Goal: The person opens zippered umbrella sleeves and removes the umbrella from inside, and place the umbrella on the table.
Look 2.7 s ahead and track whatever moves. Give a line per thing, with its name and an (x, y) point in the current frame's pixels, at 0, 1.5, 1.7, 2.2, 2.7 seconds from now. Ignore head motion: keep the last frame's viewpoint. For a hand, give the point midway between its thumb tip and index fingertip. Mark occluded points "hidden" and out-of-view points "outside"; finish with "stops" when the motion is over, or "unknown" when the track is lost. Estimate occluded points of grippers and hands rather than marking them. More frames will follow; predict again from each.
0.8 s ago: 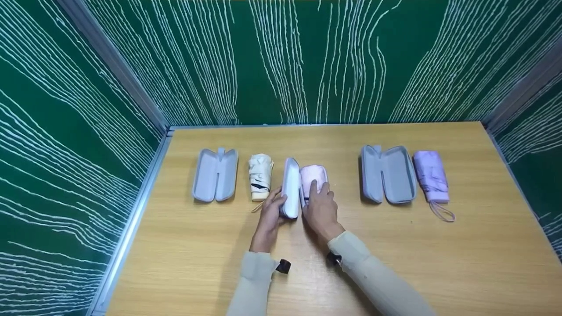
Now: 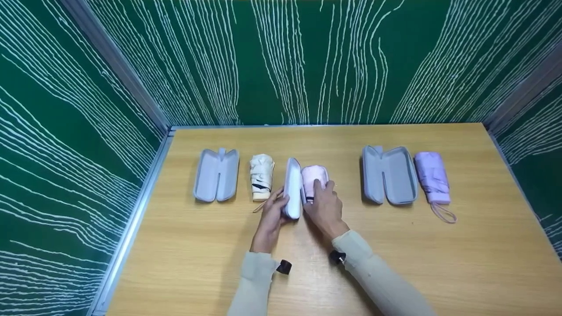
light gray zippered umbrella case: (300, 189) (301, 188) (300, 186) (294, 180) (295, 178)
pink folded umbrella: (314, 185) (325, 176) (329, 175) (335, 175) (338, 173)
left hand: (299, 191) (294, 187) (293, 183) (289, 178) (290, 176)
right hand: (323, 191) (338, 179) (340, 178) (344, 178) (347, 181)

